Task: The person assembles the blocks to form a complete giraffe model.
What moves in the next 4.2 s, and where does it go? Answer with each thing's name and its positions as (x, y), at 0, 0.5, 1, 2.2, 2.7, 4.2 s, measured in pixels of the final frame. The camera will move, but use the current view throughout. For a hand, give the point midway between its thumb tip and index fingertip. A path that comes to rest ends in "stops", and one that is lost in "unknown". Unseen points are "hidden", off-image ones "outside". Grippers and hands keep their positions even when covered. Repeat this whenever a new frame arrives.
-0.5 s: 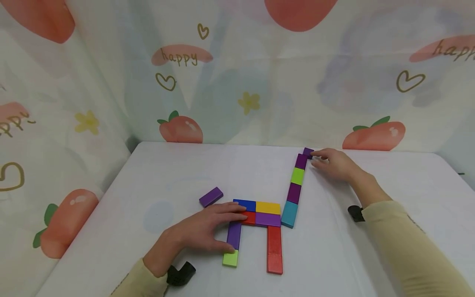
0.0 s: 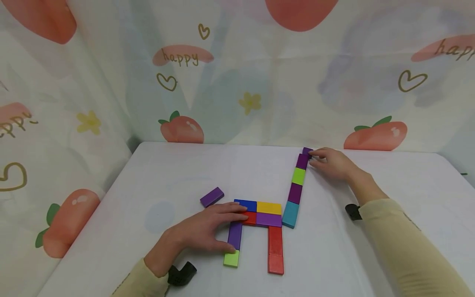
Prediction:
teal triangular block: (355, 182) (355, 182) (355, 182) (338, 166) (323, 158) (323, 157)
right hand: (318, 158) (331, 159) (348, 166) (344, 164) (331, 156) (324, 164)

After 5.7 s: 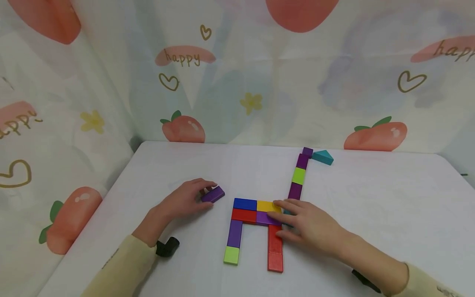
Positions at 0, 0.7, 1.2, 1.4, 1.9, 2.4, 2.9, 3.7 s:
purple rectangular block: (213, 196) (213, 200) (215, 202) (215, 203) (220, 208) (220, 208) (220, 208) hidden
left hand: (223, 196) (223, 201) (225, 206) (226, 207) (231, 211) stops

